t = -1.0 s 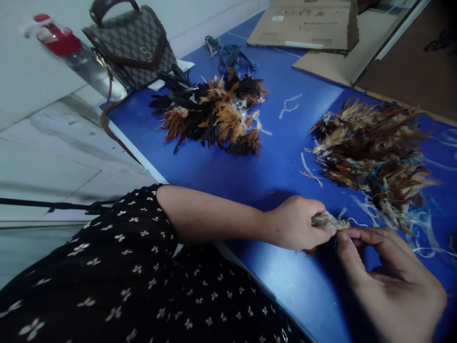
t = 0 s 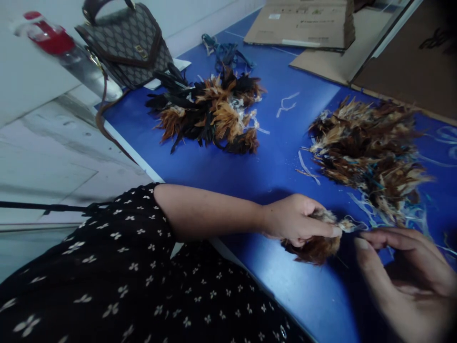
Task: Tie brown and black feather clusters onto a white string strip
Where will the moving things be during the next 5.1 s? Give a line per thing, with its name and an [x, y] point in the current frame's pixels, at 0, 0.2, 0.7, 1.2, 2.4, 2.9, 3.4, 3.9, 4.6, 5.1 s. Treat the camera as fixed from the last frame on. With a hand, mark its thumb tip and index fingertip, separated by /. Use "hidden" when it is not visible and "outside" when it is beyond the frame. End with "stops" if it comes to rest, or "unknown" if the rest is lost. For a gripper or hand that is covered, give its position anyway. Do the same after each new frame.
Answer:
brown and black feather cluster: [319, 241] [318, 243] [313, 247] [318, 242] [312, 238] [317, 247] [323, 261] [316, 251] [305, 250] [307, 241]
left hand: [370, 246]/[328, 232] [365, 249]/[328, 233] [358, 270]/[328, 249] [368, 253]/[330, 236] [341, 229]/[330, 240] [335, 236]/[342, 251] [339, 254]/[341, 269] [343, 245]/[340, 256] [346, 250]/[328, 251] [348, 227]/[333, 239]
right hand: [356, 239]/[367, 238] [343, 238]/[350, 239] [372, 238]/[378, 237] unknown

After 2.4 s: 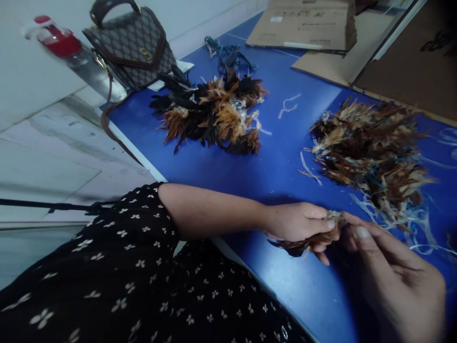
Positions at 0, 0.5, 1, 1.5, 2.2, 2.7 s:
brown and black feather cluster: [314, 238] [318, 248] [325, 261] [318, 251] [307, 249] [309, 241]
left hand: [343, 229]/[332, 241] [337, 236]/[343, 251] [341, 254]/[343, 269] [345, 245]/[342, 256] [348, 250]/[330, 251] [350, 228]/[335, 239]
right hand: [350, 234]/[346, 224] [344, 236]/[351, 226] [346, 240]/[347, 228] [343, 234]/[341, 227] [334, 232]/[333, 233] [342, 233]/[341, 212]

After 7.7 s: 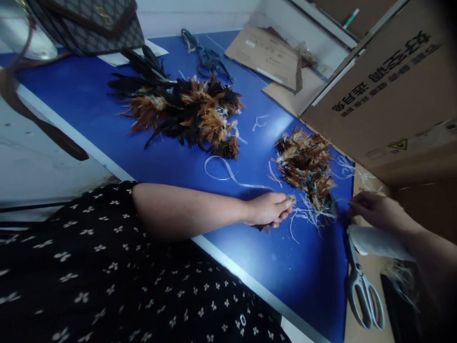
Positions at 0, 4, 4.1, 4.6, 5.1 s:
brown and black feather cluster: [280, 212] [287, 203] [287, 203] [283, 209] [277, 225]
white string strip: [230, 173] [278, 215] [275, 217] [282, 217] [283, 226]
left hand: [293, 201]/[288, 211] [306, 202]/[288, 209] [305, 202]/[288, 209] [303, 212]/[289, 217] [295, 240]/[279, 234]

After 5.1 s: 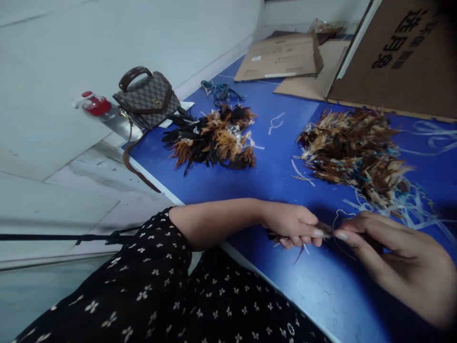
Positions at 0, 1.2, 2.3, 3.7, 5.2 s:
brown and black feather cluster: [311, 233] [321, 212] [332, 212] [334, 210] [330, 230]
white string strip: [333, 236] [325, 218] [331, 219] [333, 214] [335, 227]
left hand: [338, 253]/[317, 245] [325, 217]/[319, 221] [337, 217]/[333, 220] [339, 217]/[325, 221] [320, 231]/[324, 236]
right hand: [339, 236]/[339, 238] [329, 236]/[325, 231] [328, 235]/[322, 234] [332, 225]/[330, 232] [340, 231]/[337, 233]

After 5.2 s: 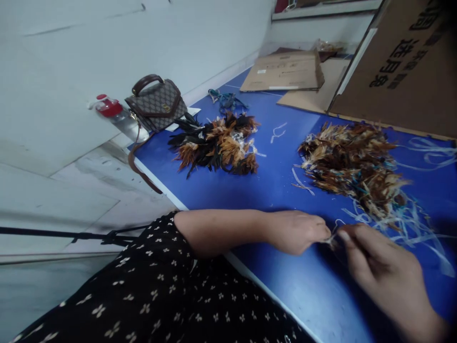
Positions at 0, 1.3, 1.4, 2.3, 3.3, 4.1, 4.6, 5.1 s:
brown and black feather cluster: [327, 239] [325, 221] [321, 231] [334, 233] [311, 252] [314, 259] [307, 272] [306, 283]
white string strip: [333, 236] [325, 223] [325, 230] [342, 230] [333, 231] [331, 235] [333, 252] [336, 254]
left hand: [317, 240]/[321, 246] [314, 224]/[319, 227] [309, 232]/[317, 235] [352, 236]/[335, 241] [319, 245]/[326, 258] [335, 243]/[330, 239] [327, 261]/[325, 246] [338, 271]/[329, 272]
right hand: [337, 241]/[334, 243] [325, 242]/[326, 248] [329, 245]/[329, 251] [343, 239]/[341, 221] [325, 237]/[330, 236] [325, 241]/[321, 238] [340, 257]/[348, 261] [347, 239]/[343, 232]

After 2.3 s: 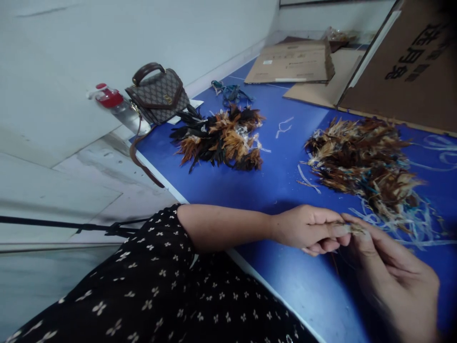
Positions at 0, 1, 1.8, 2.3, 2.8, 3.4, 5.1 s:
brown and black feather cluster: [343, 233] [317, 251] [320, 259] [312, 271] [310, 283] [310, 268] [316, 256]
white string strip: [351, 231] [341, 231] [339, 235] [340, 252] [344, 255] [336, 233] [344, 247]
left hand: [363, 238]/[344, 242] [326, 245]/[332, 258] [345, 244]/[338, 239] [333, 262]/[331, 246] [345, 272]/[335, 272] [343, 252]/[327, 251] [343, 252]/[328, 231]
right hand: [351, 240]/[350, 221] [332, 237]/[337, 236] [332, 241]/[327, 237] [348, 258]/[355, 262] [356, 240]/[353, 233] [341, 245]/[339, 238] [348, 266]/[356, 277]

